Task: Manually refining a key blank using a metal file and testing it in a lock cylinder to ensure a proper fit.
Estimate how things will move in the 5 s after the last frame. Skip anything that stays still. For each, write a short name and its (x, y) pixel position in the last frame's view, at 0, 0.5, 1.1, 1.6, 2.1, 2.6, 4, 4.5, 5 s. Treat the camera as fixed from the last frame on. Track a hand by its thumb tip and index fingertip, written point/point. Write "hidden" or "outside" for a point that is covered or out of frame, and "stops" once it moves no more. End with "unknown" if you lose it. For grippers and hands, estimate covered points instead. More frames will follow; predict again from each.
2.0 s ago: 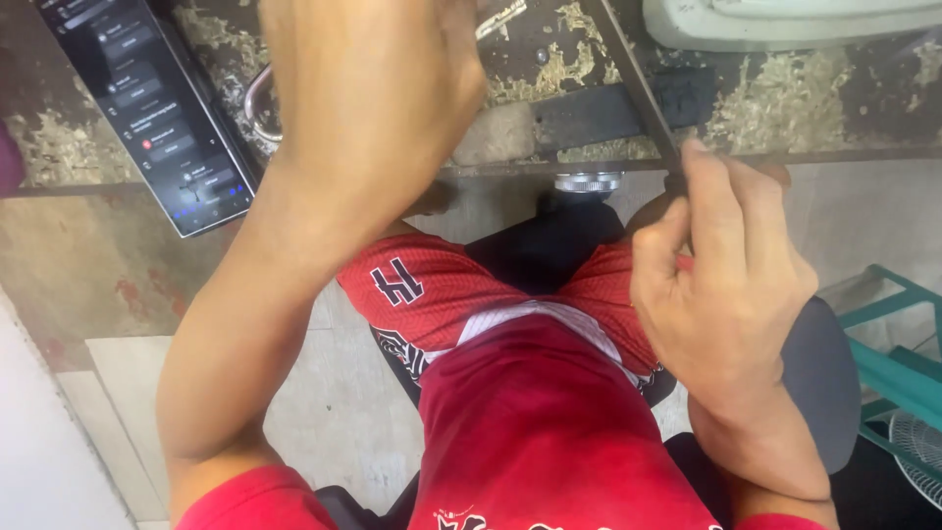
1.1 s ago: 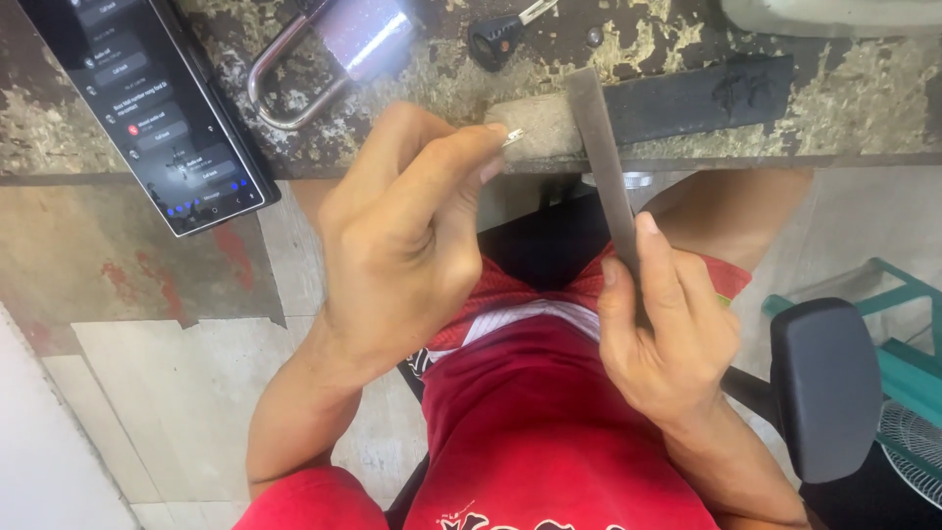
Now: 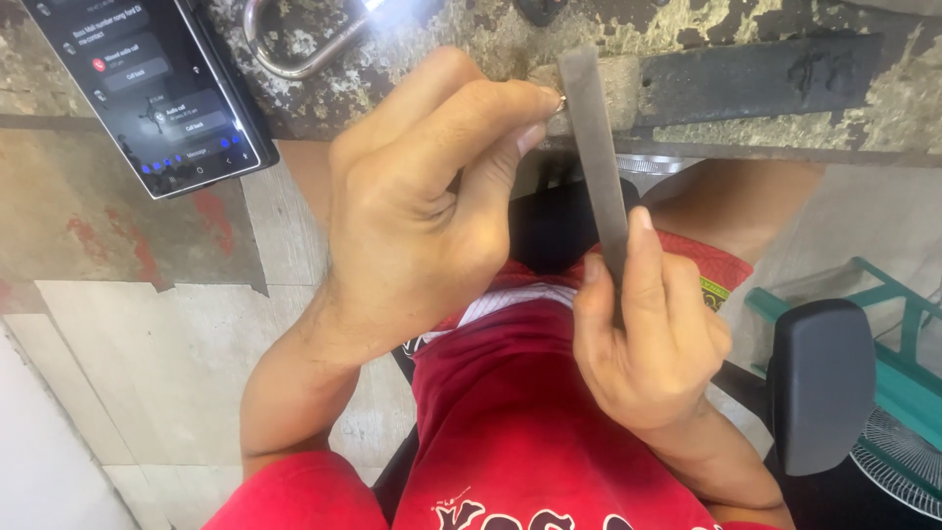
flat metal file with black handle: (611, 218) (604, 230) (594, 205) (590, 185) (586, 157) (658, 142) (587, 190) (611, 141) (606, 209)
left hand: (524, 114)/(549, 103) (521, 112)/(542, 110) (475, 123)/(537, 120) (466, 125)/(538, 112) (458, 114)/(541, 105) (474, 114)/(538, 104) (479, 102)/(538, 102) (469, 106)/(536, 114) (447, 122)/(535, 122)
right hand: (600, 256)/(639, 216) (614, 276)/(634, 238) (601, 264)/(621, 224) (589, 250)/(618, 200) (589, 241)/(621, 192) (633, 216)/(673, 156) (587, 260)/(616, 218) (612, 206)/(640, 158) (616, 271)/(640, 229)

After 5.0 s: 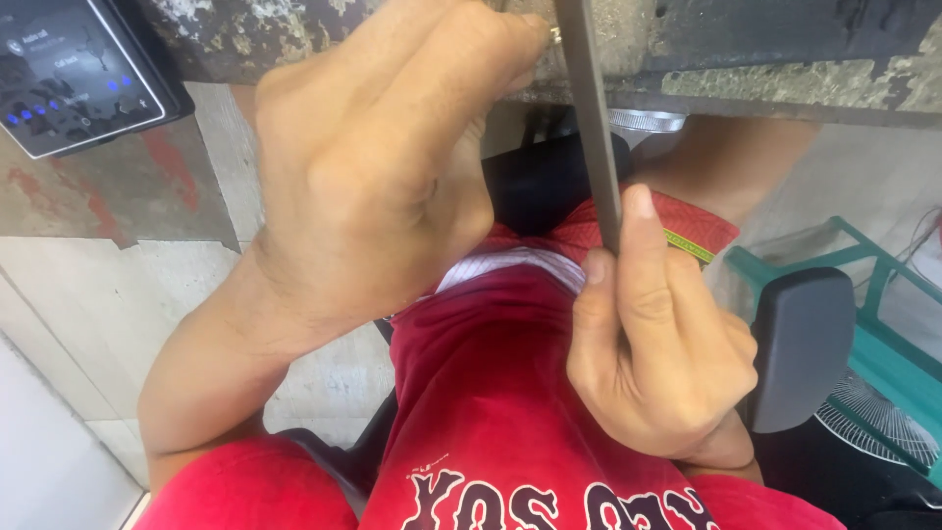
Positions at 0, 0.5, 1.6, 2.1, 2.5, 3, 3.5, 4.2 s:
flat metal file with black handle: (602, 177) (574, 110) (634, 123) (593, 172) (593, 173) (591, 186) (587, 203) (583, 174)
silver key blank: (552, 34) hidden (495, 91) (475, 95) (543, 72) hidden hidden hidden
left hand: (410, 64)/(522, 68) (421, 59)/(508, 100) (475, 85)/(540, 58) (465, 99)/(530, 67) (454, 85)/(522, 68) (418, 110)/(510, 101) (420, 90)/(514, 93) (435, 68)/(514, 83)
right hand: (610, 248)/(641, 202) (574, 202)/(614, 146) (612, 199)/(665, 147) (603, 234)/(627, 192) (604, 235)/(628, 193) (604, 244)/(626, 206) (594, 255)/(618, 220) (583, 236)/(613, 190)

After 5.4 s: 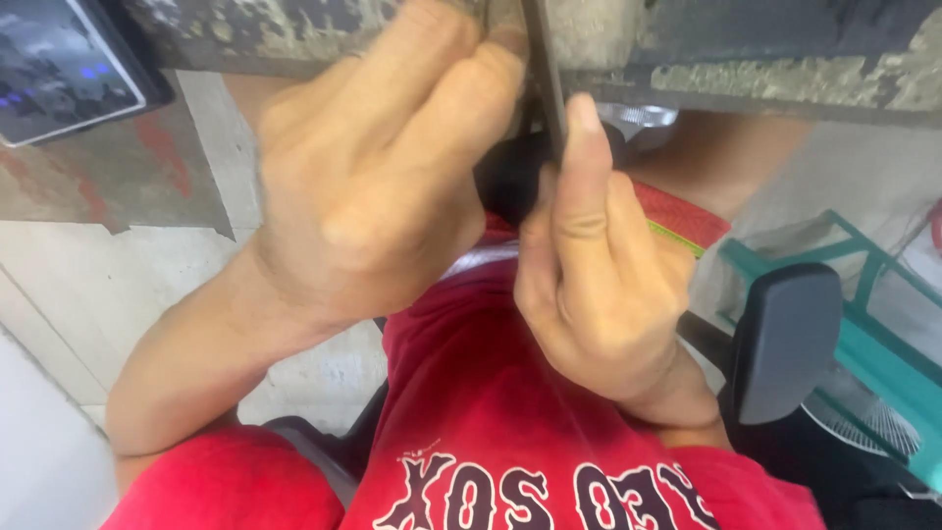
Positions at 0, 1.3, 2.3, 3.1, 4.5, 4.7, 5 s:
flat metal file with black handle: (552, 103) (589, 197) (561, 99) (590, 205) (843, 33) (872, 51) (872, 51)
silver key blank: hidden hidden hidden hidden (525, 90) (594, 140) (646, 173)
left hand: (441, 42)/(504, 82) (390, 91)/(523, 36) (475, 96)/(486, 144) (510, 73)/(523, 57) (525, 100)/(516, 38) (543, 135)/(566, 116) (617, 189)/(624, 168)
right hand: (564, 193)/(594, 135) (599, 263)/(621, 226) (578, 158)/(606, 104) (596, 260)/(621, 225) outside unknown

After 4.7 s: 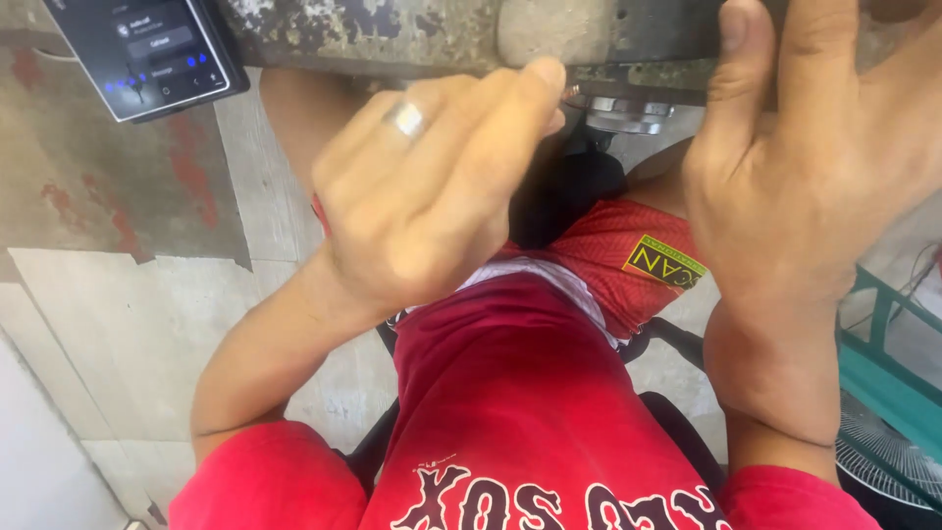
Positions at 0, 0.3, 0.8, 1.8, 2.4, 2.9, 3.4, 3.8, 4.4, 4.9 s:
silver key blank: (568, 93) (609, 119) (676, 194) (678, 203) (650, 227) (635, 273) (621, 297) (641, 295) (662, 310) (654, 279)
silver padlock: hidden outside hidden hidden (579, 234) (583, 270) (601, 279) (608, 286) (648, 326) (608, 282)
left hand: (531, 94)/(545, 70) (591, 140)/(590, 107) (657, 209)/(665, 135) unknown

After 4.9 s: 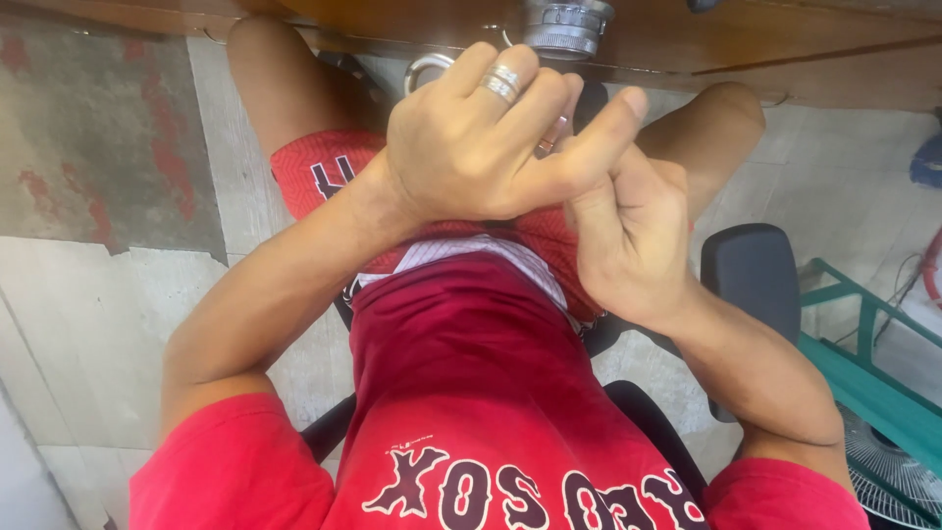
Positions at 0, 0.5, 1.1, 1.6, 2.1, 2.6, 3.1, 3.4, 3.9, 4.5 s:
silver key blank: (567, 153) (564, 133) (554, 139) (547, 143) (571, 137) (581, 123) (577, 172) (569, 147) (587, 132) (606, 117)
silver padlock: (493, 110) (542, 136) (548, 120) (504, 145) (530, 139) (550, 110) (529, 165) (537, 143) (538, 130) (565, 129)
left hand: (579, 93)/(634, 99) (534, 145)/outside (548, 102)/(647, 61) (476, 148)/(484, 109) (521, 145)/(519, 112) (520, 30)/(512, 76) (534, 185)/(535, 160) (508, 130)/(513, 122) (521, 143)/(541, 110) (586, 129)/(594, 103)
right hand: (579, 154)/(564, 163) (584, 134)/(584, 145) (589, 129)/(588, 191) (568, 125)/(549, 174) (587, 128)/(580, 161) (604, 94)/(591, 164) (584, 180)/(586, 171) (583, 128)/(576, 190) (579, 150)/(603, 96) (585, 146)/(623, 123)

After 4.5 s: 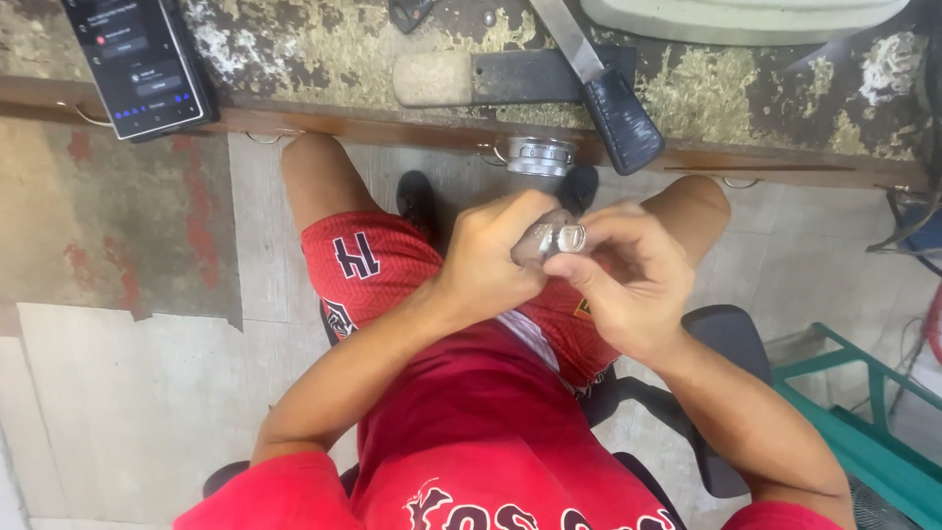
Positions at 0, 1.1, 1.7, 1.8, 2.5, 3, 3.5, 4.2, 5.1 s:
silver key blank: (567, 237) (548, 293) (535, 276) (527, 281) (556, 283) (543, 282) (535, 268) (524, 247) (509, 254)
silver padlock: (537, 241) (523, 279) (522, 266) (521, 269) (530, 274) (518, 269) (508, 261) (501, 250) (495, 250)
left hand: (555, 241)/(558, 224) (549, 334)/(551, 246) (564, 270)/(550, 246) (556, 271)/(548, 254) (558, 290)/(554, 270) (549, 256)/(538, 244) (511, 239)/(509, 220) (488, 244)/(496, 226) (493, 250)/(503, 252)
right hand: (551, 259)/(580, 241) (524, 303)/(546, 271) (539, 282)/(540, 264) (539, 278)/(534, 266) (525, 294)/(545, 265) (526, 314)/(562, 247) (548, 257)/(539, 300) (531, 242)/(543, 279) (544, 252)/(518, 245)

